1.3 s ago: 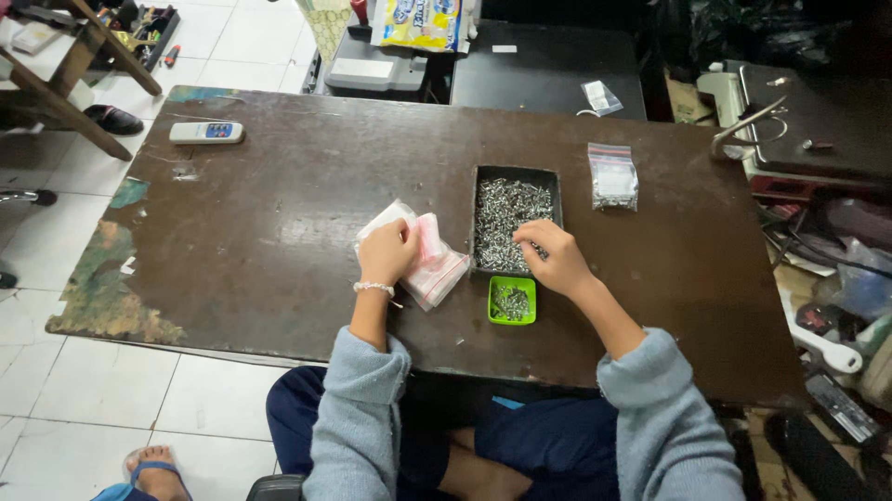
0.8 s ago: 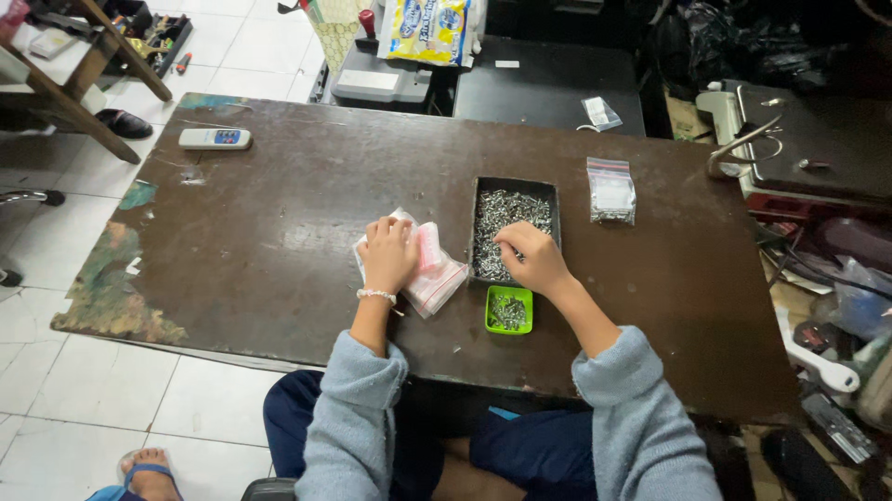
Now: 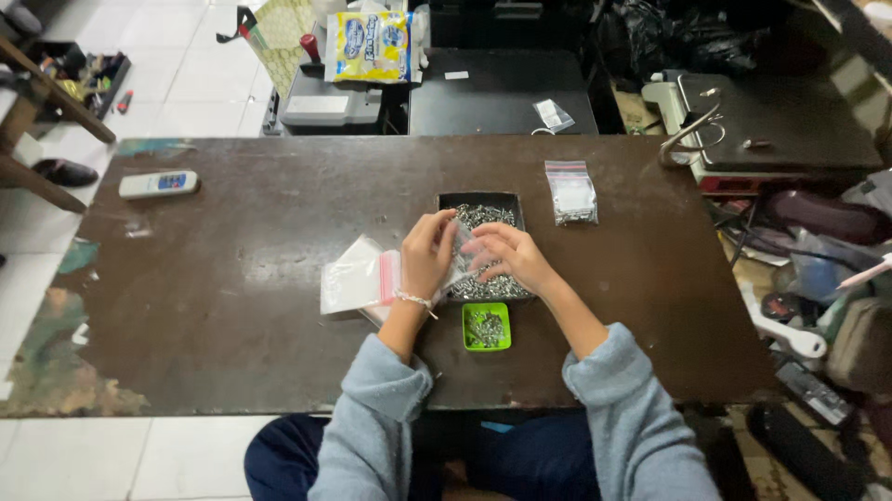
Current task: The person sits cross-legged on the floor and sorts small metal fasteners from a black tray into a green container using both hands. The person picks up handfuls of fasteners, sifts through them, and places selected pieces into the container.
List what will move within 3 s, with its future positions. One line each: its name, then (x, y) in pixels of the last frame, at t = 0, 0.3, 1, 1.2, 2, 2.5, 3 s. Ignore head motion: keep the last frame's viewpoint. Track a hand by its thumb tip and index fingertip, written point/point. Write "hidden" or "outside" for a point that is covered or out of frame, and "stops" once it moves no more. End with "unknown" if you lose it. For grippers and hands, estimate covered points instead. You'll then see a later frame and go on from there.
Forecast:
small clear zip bag: (459, 256) (469, 253) (469, 242) (469, 242) (461, 229) (462, 229) (472, 231)
left hand: (453, 224)/(455, 212) (467, 236)/(456, 240) (477, 236)/(476, 243) (475, 235)/(476, 242) (483, 237)/(480, 242) (477, 248)/(470, 254) (483, 240)/(477, 253)
right hand: (485, 241)/(474, 234) (484, 245)/(488, 241) (482, 247)/(479, 229) (480, 249)/(479, 231) (486, 242)/(483, 233) (479, 255)/(480, 250) (485, 246)/(486, 255)

